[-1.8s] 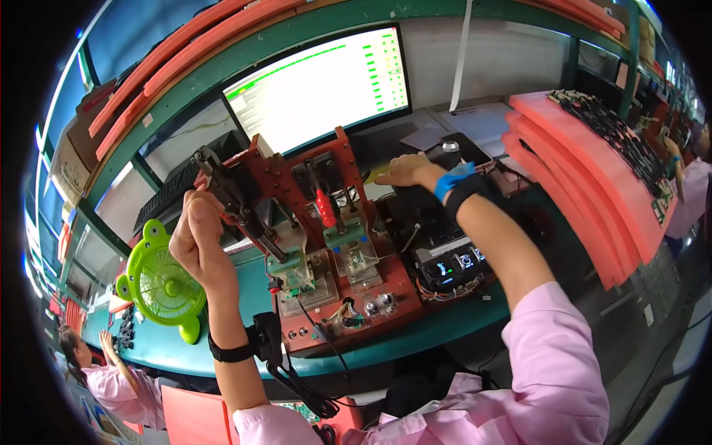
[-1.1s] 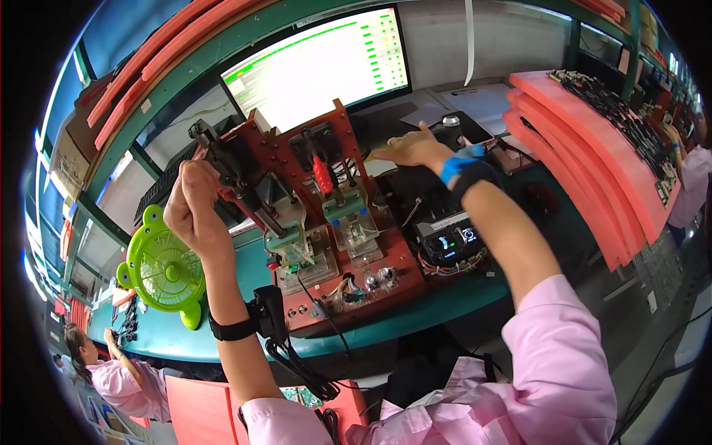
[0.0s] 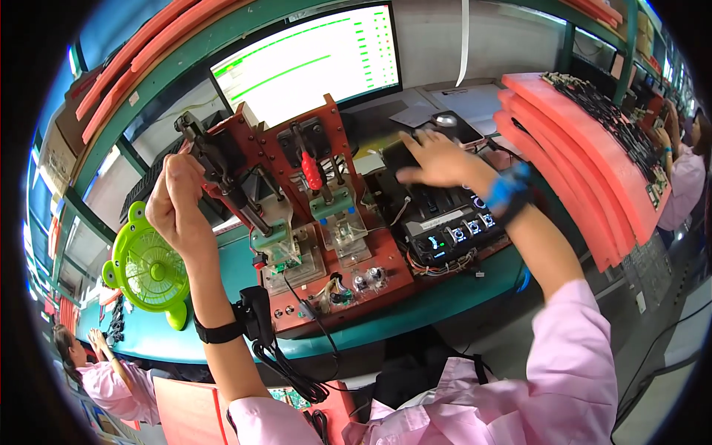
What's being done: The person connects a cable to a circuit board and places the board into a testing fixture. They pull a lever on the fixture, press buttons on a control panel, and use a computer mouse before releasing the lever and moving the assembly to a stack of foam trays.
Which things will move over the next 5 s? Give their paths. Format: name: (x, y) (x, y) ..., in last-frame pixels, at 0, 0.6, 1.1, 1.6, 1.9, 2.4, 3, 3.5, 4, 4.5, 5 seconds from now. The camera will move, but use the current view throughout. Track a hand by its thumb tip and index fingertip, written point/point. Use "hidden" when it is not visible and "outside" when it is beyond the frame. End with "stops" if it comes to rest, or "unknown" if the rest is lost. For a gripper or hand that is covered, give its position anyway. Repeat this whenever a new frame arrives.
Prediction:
left hand: (176, 157)/(197, 184) (169, 143)/(202, 167) (179, 137)/(203, 169) (178, 140)/(205, 166) (178, 141)/(203, 169) (175, 147)/(200, 175) (171, 154)/(198, 182) (163, 162)/(188, 187) (171, 153)/(192, 183) (173, 154)/(194, 183) (172, 151)/(197, 178)
right hand: (404, 180)/(410, 134) (488, 168)/(493, 159) (480, 176)/(488, 172) (483, 178)/(469, 167) (475, 176)/(467, 170) (453, 146)/(450, 131) (368, 149)/(383, 146) (363, 152)/(381, 148) (363, 148)/(377, 143) (365, 152)/(377, 144) (367, 152)/(381, 142)

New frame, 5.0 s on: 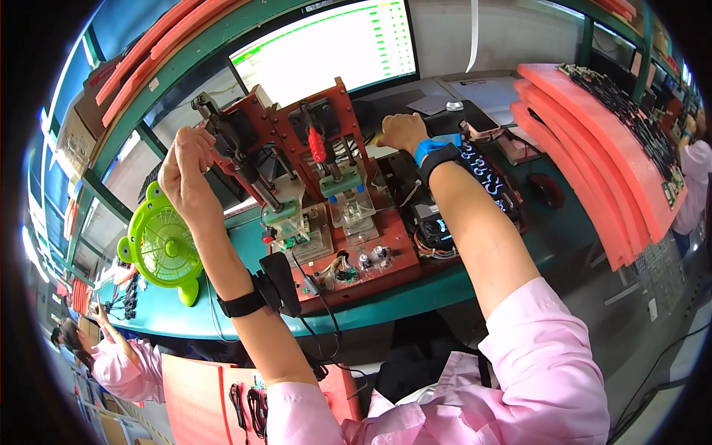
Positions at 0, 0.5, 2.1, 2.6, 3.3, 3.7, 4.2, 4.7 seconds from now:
left hand: (182, 133)/(205, 158) (218, 104)/(228, 134) unknown
right hand: (379, 141)/(393, 131) (541, 145)/(535, 134) (544, 190)/(546, 175) (542, 189)/(542, 175) stops

